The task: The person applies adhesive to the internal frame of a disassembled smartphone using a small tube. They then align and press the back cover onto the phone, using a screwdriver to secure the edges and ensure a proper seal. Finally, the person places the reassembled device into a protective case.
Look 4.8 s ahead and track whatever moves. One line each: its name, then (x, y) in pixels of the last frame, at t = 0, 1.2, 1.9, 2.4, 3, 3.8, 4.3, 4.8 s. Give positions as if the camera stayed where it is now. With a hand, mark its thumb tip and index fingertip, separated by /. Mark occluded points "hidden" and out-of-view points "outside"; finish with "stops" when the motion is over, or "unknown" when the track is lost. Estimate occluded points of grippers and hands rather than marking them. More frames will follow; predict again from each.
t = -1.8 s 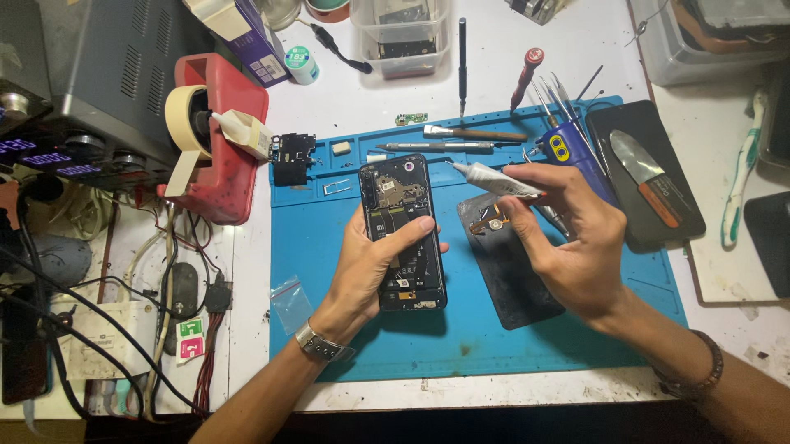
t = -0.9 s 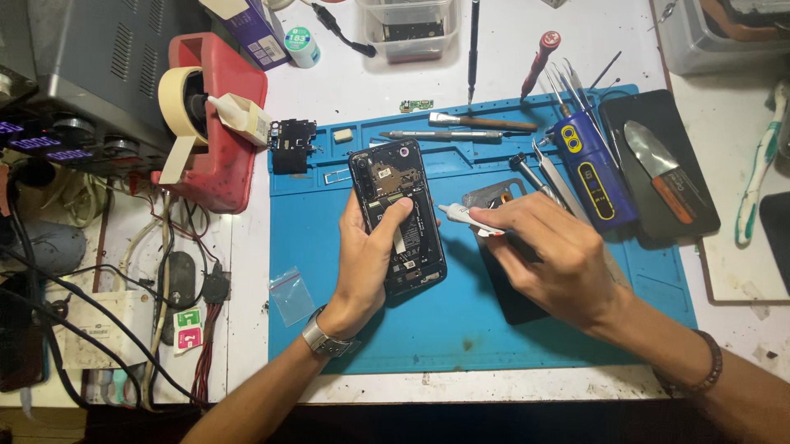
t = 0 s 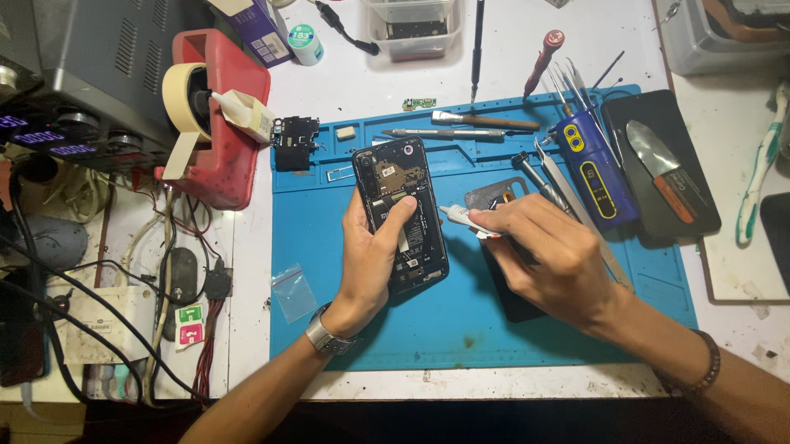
opened black smartphone: (400, 218) (399, 219) (396, 218) (392, 211) (387, 208) (380, 205) stops
white adhesive tube: (472, 220) (464, 227) (462, 234) (460, 238) (458, 243) (457, 247) (457, 254) (453, 261)
left hand: (411, 203)/(407, 182) (408, 201)/(402, 183) (406, 200)/(401, 184) (400, 195)/(395, 177) (395, 192)/(386, 174) (386, 189)/(378, 172) stops
right hand: (489, 234)/(476, 226) (493, 233)/(470, 232) (487, 240)/(469, 242) (492, 240)/(468, 242) (489, 245)/(467, 247) (492, 249)/(464, 252) (494, 253)/(465, 254) (487, 260)/(460, 263)

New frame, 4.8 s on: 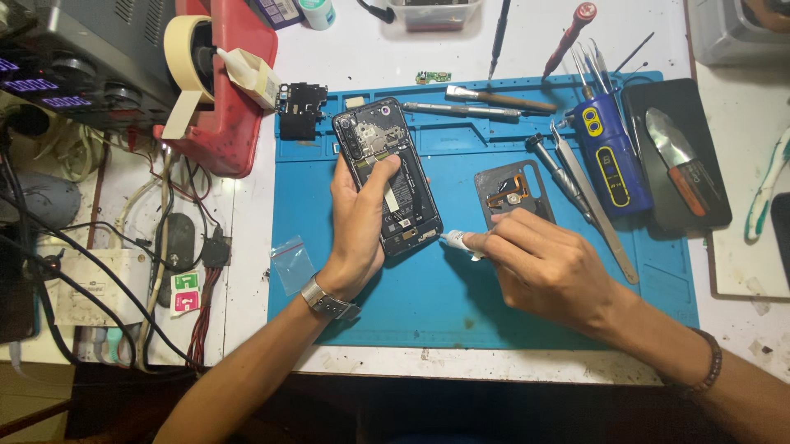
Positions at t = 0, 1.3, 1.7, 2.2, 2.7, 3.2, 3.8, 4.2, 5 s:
white adhesive tube: (462, 242) (443, 250) (440, 253) (432, 255) (424, 260) (421, 258) (425, 250) (648, 100) (562, 120)
left hand: (395, 163)/(386, 144) (366, 146)/(384, 150) (361, 150)/(396, 151) (358, 149)/(389, 140) (334, 148)/(351, 129) (335, 150)/(352, 131) (331, 154)/(355, 129) (339, 152)/(384, 132) (339, 153)/(386, 132)
right hand: (496, 243)/(469, 244) (470, 253)/(450, 261) (465, 255)/(447, 265) (457, 261)/(440, 268) (446, 262)/(429, 274) (443, 260)/(425, 272) (446, 261)/(430, 266) (642, 106)/(707, 52) (499, 237)/(556, 213)

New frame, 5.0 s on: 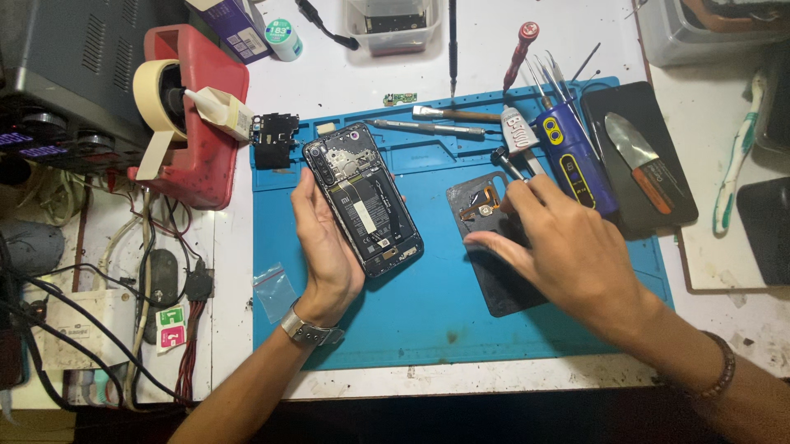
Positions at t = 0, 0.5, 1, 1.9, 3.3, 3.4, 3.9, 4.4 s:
opened black smartphone: (363, 200) (394, 218) (426, 244) (455, 261) (425, 249) (426, 249) (437, 251) (445, 256)
black phone back cover: (496, 247) (496, 247) (504, 251) (512, 284) (504, 274) (503, 274) (506, 276) (498, 245)
left hand: (305, 179)/(351, 155) (345, 193)/(411, 180) (395, 208)/(405, 158) (427, 222)/(439, 176) (399, 199)/(444, 176) (401, 201)/(444, 174) (415, 212)/(441, 174) (425, 219)/(436, 173)
right hand: (470, 247)/(522, 220) (481, 224)/(491, 226) (501, 213)/(504, 216) (469, 225)/(475, 222) (477, 234)/(451, 217) (478, 235)/(449, 218) (478, 230)/(450, 222) (470, 305)/(514, 205)

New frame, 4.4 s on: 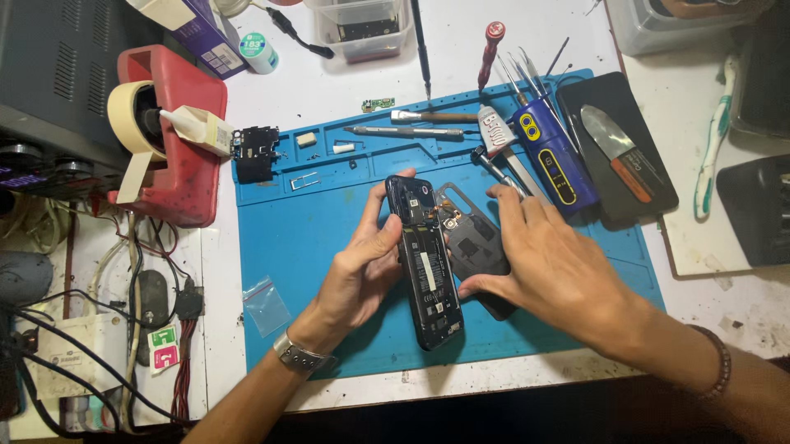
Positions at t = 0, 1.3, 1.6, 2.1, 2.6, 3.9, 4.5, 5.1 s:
opened black smartphone: (425, 261) (409, 236) (406, 234) (390, 226) (392, 231) (387, 227) stops
black phone back cover: (476, 247) (436, 210) (431, 206) (460, 210) (463, 200) (444, 218) (434, 215) (437, 214)
left hand: (400, 226)/(412, 179) (385, 232)/(396, 180) (381, 233)/(406, 200) (347, 197)/(408, 197) (349, 196)/(413, 203) (341, 199)/(405, 188) (335, 196)/(385, 184) (338, 197)/(397, 188)
right hand: (456, 306)/(494, 204) (470, 232)/(436, 179) (460, 245)/(439, 182) (473, 213)/(454, 189) (481, 210)/(481, 171) (468, 205)/(465, 207) (500, 210)/(519, 184) (505, 181)/(510, 169)

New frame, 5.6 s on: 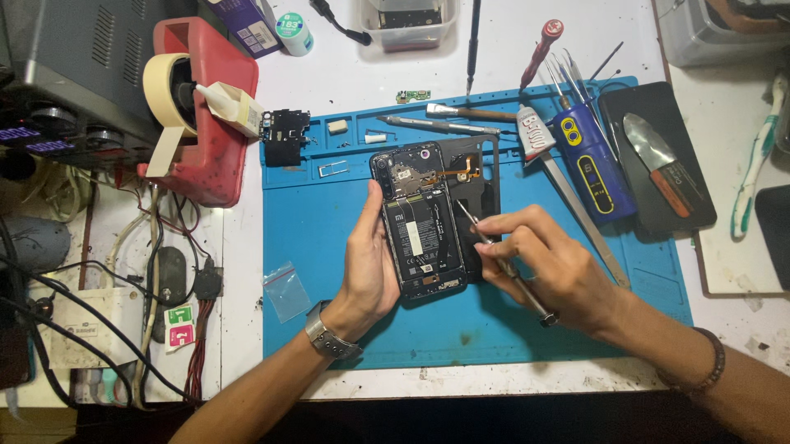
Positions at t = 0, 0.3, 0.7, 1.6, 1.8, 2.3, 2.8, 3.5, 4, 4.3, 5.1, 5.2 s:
left hand: (380, 190)/(415, 176) (377, 190)/(424, 179) (380, 190)/(424, 178) (379, 190)/(428, 180) (381, 192)/(422, 181) (377, 188)/(430, 184) (433, 213)/(437, 204) stops
right hand: (474, 265)/(489, 260) (481, 270)/(498, 270) (480, 271)/(496, 268) (479, 271)/(495, 270) (479, 271)/(495, 270) (479, 267)/(495, 268) (477, 273)/(491, 274) (481, 269)/(496, 275) (478, 267)/(496, 270) stops

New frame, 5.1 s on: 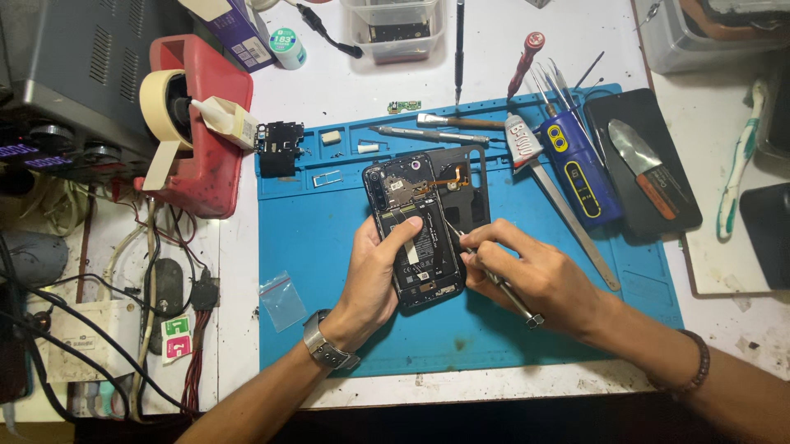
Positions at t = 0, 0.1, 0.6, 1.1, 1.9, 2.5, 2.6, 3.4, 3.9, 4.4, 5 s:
opened black smartphone: (412, 232) (413, 232) (403, 223) (419, 236) (426, 241) (426, 241) (426, 242) (429, 245) (433, 245) (434, 243) (426, 235)
black phone back cover: (464, 211) (465, 210) (464, 206) (485, 219) (493, 226) (492, 227) (492, 228) (499, 225) (502, 220) (503, 221) (494, 221)
silver precision screwdriver: (497, 279) (502, 270) (533, 219) hidden hidden hidden hidden hidden hidden hidden hidden
left hand: (419, 221)/(423, 212) (421, 221)/(425, 213) (409, 220)/(413, 204) (429, 238)/(436, 223) (436, 244)/(443, 231) (435, 242)/(443, 231) (436, 242)/(442, 232) (441, 246)/(450, 233) (446, 251)/(454, 235) (446, 250)/(455, 230) (437, 237)/(445, 231)
right hand: (471, 270)/(484, 278) (469, 268)/(484, 272) (507, 241)/(539, 215) (477, 240)/(499, 151) (470, 241)/(480, 178) (465, 242)/(481, 167) (465, 242)/(482, 164) (471, 242)/(487, 159) (472, 235)/(496, 153) (472, 233)/(498, 160) (470, 240)/(487, 157)

